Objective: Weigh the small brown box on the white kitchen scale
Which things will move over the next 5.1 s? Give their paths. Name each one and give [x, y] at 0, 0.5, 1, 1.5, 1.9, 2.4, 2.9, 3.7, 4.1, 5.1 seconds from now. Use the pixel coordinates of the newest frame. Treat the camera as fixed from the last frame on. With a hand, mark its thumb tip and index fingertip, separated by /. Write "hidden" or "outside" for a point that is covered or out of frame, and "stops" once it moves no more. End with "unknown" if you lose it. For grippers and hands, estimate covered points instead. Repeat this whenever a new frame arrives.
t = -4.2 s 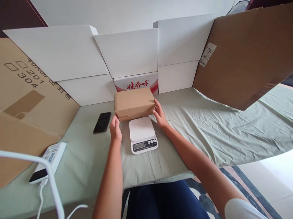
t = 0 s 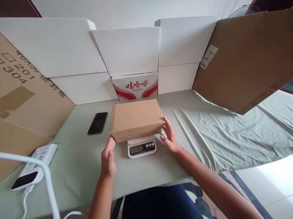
small brown cardboard box: [137, 120] [136, 122] [136, 122] [137, 117] [137, 102] [136, 106] [135, 106] [138, 110] [138, 121] [137, 122]
left hand: [110, 150]/[112, 134] [109, 152]/[110, 136] [108, 151]/[111, 134] [107, 147]/[113, 131] [115, 114]/[119, 107] [115, 115]/[120, 111] [111, 115]/[118, 112] [116, 131]/[116, 121] [116, 146]/[116, 135] [114, 145]/[111, 133]
right hand: [161, 136]/[163, 118] [159, 135]/[161, 118] [162, 133]/[163, 115] [164, 129]/[165, 111] [154, 105]/[156, 96] [151, 108]/[152, 100] [153, 109]/[155, 102] [160, 125]/[163, 111] [161, 132]/[163, 118] [161, 133]/[163, 116]

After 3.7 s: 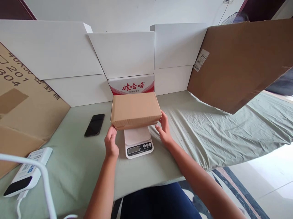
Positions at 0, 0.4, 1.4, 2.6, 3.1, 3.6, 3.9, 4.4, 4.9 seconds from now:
small brown cardboard box: [136, 111] [135, 121] [134, 122] [131, 108] [132, 108] [132, 107] [135, 122] stops
left hand: [114, 132]/[114, 122] [114, 146]/[114, 136] [111, 145]/[108, 134] [119, 119]/[119, 115] [117, 119]/[119, 115] [117, 129]/[117, 121] [117, 147]/[113, 135] [110, 144]/[103, 134] [114, 145]/[109, 134]
right hand: [156, 125]/[159, 111] [157, 132]/[159, 118] [158, 133]/[159, 116] [149, 109]/[149, 102] [148, 110]/[150, 102] [151, 118]/[155, 104] [157, 133]/[160, 117] [163, 129]/[164, 115] [161, 129]/[160, 115]

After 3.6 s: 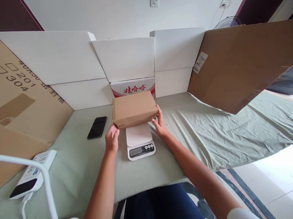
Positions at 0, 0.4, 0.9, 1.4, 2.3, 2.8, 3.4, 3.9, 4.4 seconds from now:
small brown cardboard box: [134, 109] [136, 123] [136, 124] [136, 124] [134, 108] [135, 110] [134, 109] [137, 116] [137, 123]
left hand: [119, 131]/[119, 123] [120, 149]/[116, 137] [112, 146]/[106, 136] [117, 147]/[112, 136] unknown
right hand: [152, 120]/[156, 106] [159, 134]/[161, 118] [165, 131]/[165, 117] [162, 130]/[161, 116] [150, 111]/[151, 103] [152, 110]/[154, 103] [150, 112]/[151, 104] [158, 128]/[160, 113] [160, 134]/[160, 119]

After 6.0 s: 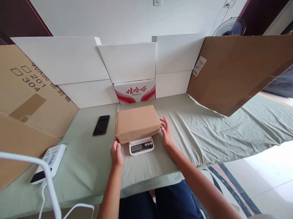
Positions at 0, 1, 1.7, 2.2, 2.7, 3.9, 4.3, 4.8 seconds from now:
small brown cardboard box: [137, 123] [137, 123] [137, 122] [138, 123] [141, 114] [136, 110] [136, 109] [140, 120]
left hand: [119, 142]/[120, 136] [120, 141]/[123, 139] [120, 143]/[121, 136] [121, 143]/[123, 136] [120, 134]/[122, 125] [117, 120]/[116, 116] [121, 119]/[123, 115] [122, 140]/[122, 129]
right hand: [162, 126]/[163, 117] [163, 125]/[163, 117] [162, 127]/[160, 119] [163, 127]/[161, 117] [163, 124]/[162, 111] [152, 110]/[154, 104] [150, 113]/[151, 104] [158, 129]/[161, 116]

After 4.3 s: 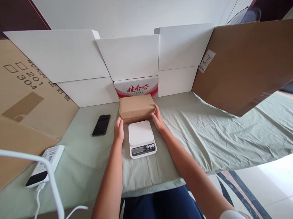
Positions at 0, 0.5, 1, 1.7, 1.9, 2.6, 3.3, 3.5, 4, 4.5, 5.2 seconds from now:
small brown cardboard box: [137, 108] [142, 120] [139, 124] [139, 125] [139, 124] [137, 104] [138, 109] [138, 110] [138, 109] [138, 109] [139, 124]
left hand: [122, 119]/[123, 115] [122, 143]/[122, 130] [119, 146]/[116, 134] stops
right hand: [152, 113]/[154, 103] [161, 131]/[164, 116] [160, 133]/[161, 119] [163, 133]/[163, 118] [162, 133]/[163, 119] [157, 112]/[157, 101] [154, 112]/[154, 104] [157, 111]/[159, 102] [153, 113]/[155, 104] [156, 121]/[160, 106] [161, 133]/[161, 119]

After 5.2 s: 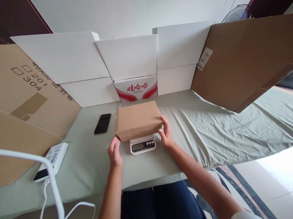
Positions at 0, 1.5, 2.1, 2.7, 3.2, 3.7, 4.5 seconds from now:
small brown cardboard box: [139, 120] [134, 95] [136, 106] [136, 106] [133, 98] [135, 113] [137, 120]
left hand: [115, 142]/[117, 133] [112, 113]/[116, 107] [119, 114]/[122, 112] [119, 115]/[121, 111] [111, 114]/[114, 108] [109, 135]/[114, 126] [114, 140]/[115, 133]
right hand: [159, 129]/[159, 115] [157, 100]/[155, 90] [151, 105]/[151, 99] [151, 105]/[151, 99] [151, 105]/[153, 92] [158, 123]/[158, 108] [159, 125]/[156, 113]

